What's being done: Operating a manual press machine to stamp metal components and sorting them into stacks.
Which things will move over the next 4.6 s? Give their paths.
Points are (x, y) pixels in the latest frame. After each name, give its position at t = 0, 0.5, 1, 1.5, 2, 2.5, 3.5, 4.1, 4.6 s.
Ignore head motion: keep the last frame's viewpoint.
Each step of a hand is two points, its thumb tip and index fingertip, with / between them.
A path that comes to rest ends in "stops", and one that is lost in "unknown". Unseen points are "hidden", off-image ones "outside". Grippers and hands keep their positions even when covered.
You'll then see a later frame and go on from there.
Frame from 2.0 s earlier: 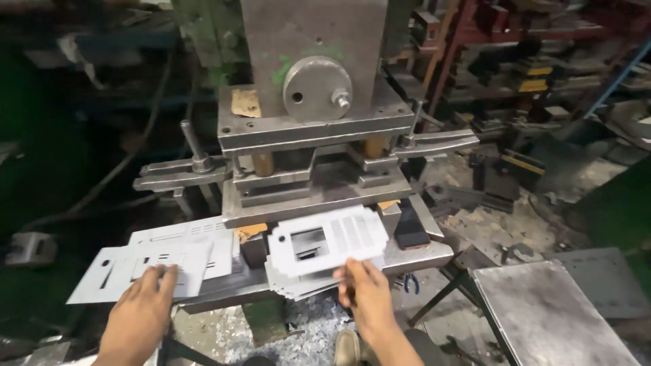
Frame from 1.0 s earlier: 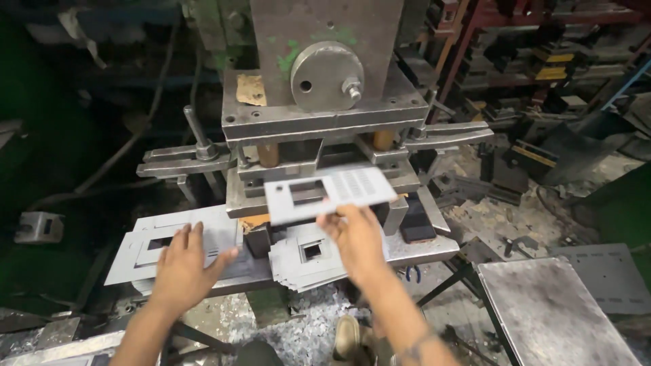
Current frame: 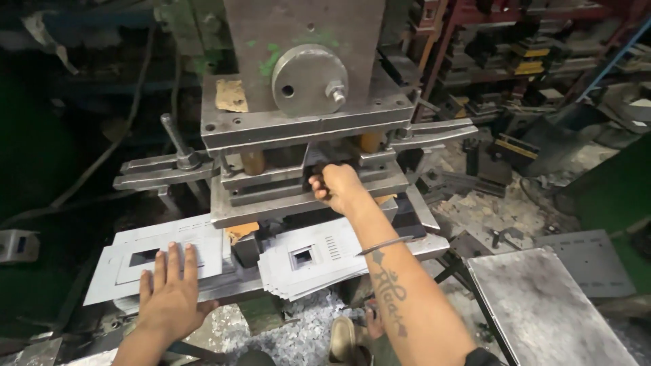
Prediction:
white slotted metal plate: (323, 154) (326, 157) (310, 185) (320, 254) stops
white slotted metal plate: (155, 267) (155, 267) (155, 267) (143, 295) (276, 304) (324, 177) (325, 157) stops
left hand: (217, 305)/(186, 246) (206, 295)/(188, 245) (198, 289)/(185, 247) (177, 290)/(186, 255) (289, 329)/(293, 279) (213, 296)/(177, 246) (207, 300)/(175, 246) (200, 293)/(178, 245) (199, 284)/(177, 245)
right hand: (322, 174)/(315, 174) (323, 169)/(316, 175) (331, 188)/(327, 195) (325, 302)/(319, 313) (318, 289)/(303, 289) (368, 195)/(358, 199) (322, 174)/(315, 175) (321, 167)/(314, 172) (326, 172)/(318, 169)

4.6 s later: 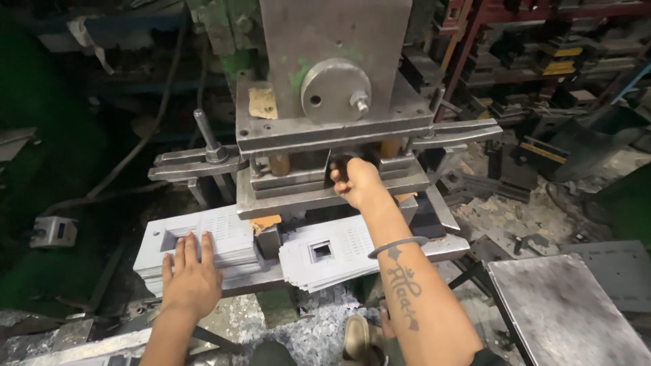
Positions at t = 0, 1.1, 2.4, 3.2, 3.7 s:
white slotted metal plate: (345, 154) (339, 247) stops
white slotted metal plate: (195, 237) (273, 286) (346, 150) stops
left hand: (221, 269)/(202, 231) (263, 324)/(280, 288) (224, 281)/(192, 235) (219, 278)/(194, 234) (203, 269)/(198, 234)
right hand: (346, 167)/(338, 164) (308, 282)/(296, 286) (349, 168)/(341, 168) (344, 164)/(337, 170) (347, 166)/(339, 165)

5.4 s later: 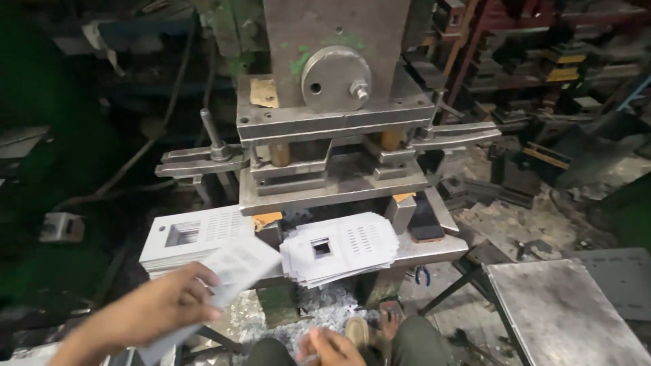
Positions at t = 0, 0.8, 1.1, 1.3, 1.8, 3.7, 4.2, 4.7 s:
white slotted metal plate: (212, 293) (343, 169) (348, 157) (347, 152) (347, 150) (342, 245) stops
white slotted metal plate: (197, 229) (197, 229) (197, 229) (197, 229) (197, 229) (197, 229) (199, 231) (197, 271)
left hand: (221, 312)/(217, 287) (224, 287)/(194, 232) (221, 280)/(195, 230) (220, 280)/(194, 230) (219, 279)/(193, 228) (188, 260)/(196, 241) (185, 253)/(186, 246) (198, 298)/(195, 286)
right hand: (315, 327)/(301, 336) (361, 188)/(357, 188) (346, 173)/(339, 176) (345, 168)/(337, 173) (342, 168)/(337, 169) (368, 349)/(363, 359) unknown

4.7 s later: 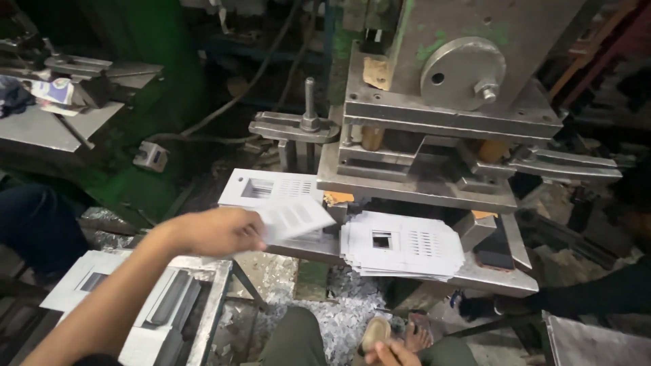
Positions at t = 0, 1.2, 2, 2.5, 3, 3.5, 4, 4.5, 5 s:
white slotted metal plate: (270, 224) (438, 154) (444, 156) (439, 153) (445, 159) (417, 224) (404, 245) stops
white slotted metal plate: (272, 187) (272, 187) (272, 187) (272, 187) (272, 187) (276, 188) (270, 216) (392, 240) (443, 154)
left hand: (263, 248)/(261, 237) (253, 235)/(257, 189) (254, 240)/(258, 193) (258, 232)/(257, 190) (250, 213)/(258, 193) (260, 217)/(255, 201) (260, 233)/(259, 216) (352, 271)/(353, 232) (295, 260)/(286, 192)
right hand: (379, 343)/(372, 341) (434, 168)/(425, 171) (436, 176)/(429, 170) (434, 170)/(426, 168) (441, 174)/(430, 170) (438, 254)/(429, 259) (389, 313)/(378, 321) (405, 259)/(397, 255) (435, 177)/(427, 177)

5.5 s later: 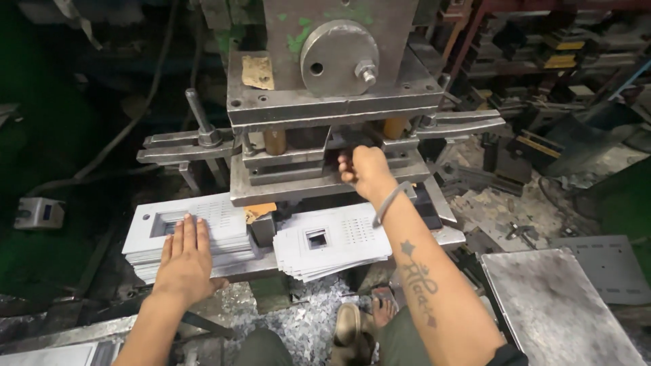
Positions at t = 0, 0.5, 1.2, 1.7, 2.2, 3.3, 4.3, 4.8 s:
white slotted metal plate: (346, 137) (344, 136) (340, 142) (333, 195) (332, 236) stops
white slotted metal plate: (185, 222) (185, 222) (185, 222) (180, 227) (169, 272) (356, 147) (348, 141) (351, 142)
left hand: (225, 286)/(197, 219) (226, 281)/(198, 218) (218, 257)/(198, 221) (175, 255)/(185, 216) (166, 305)/(163, 275) (218, 287)/(200, 218) (205, 266)/(201, 218) (190, 257)/(201, 218)
right hand: (350, 155)/(342, 155) (339, 155)/(335, 156) (343, 157)/(336, 156) (363, 216)/(359, 222) (317, 292)/(310, 296) (342, 161)/(333, 165) (343, 157)/(336, 154) (347, 154)/(342, 162)

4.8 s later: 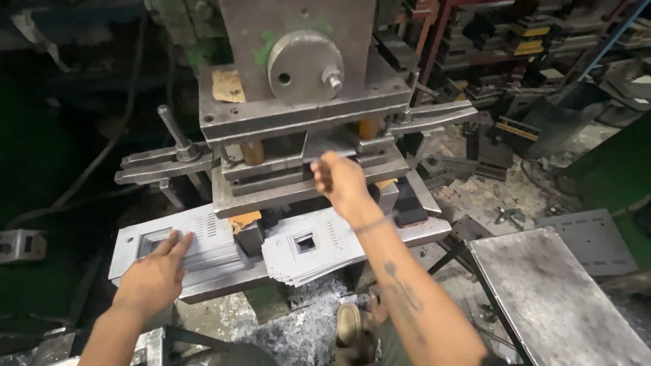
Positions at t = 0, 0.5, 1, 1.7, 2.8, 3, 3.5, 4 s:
white slotted metal plate: (325, 147) (325, 242) stops
white slotted metal plate: (171, 239) (175, 244) (171, 247) (248, 290) (324, 144) (328, 142) (329, 144) (329, 148)
left hand: (179, 275)/(187, 235) (162, 261)/(165, 244) (154, 278)/(151, 262) (248, 344)/(238, 304) (195, 295)/(180, 240) (193, 299)/(184, 239) (162, 277)/(183, 240) (170, 272)/(180, 241)
right hand: (327, 159)/(323, 167) (341, 280)/(338, 297) (308, 326)/(306, 338) (283, 287)/(274, 282) (330, 161)/(322, 160) stops

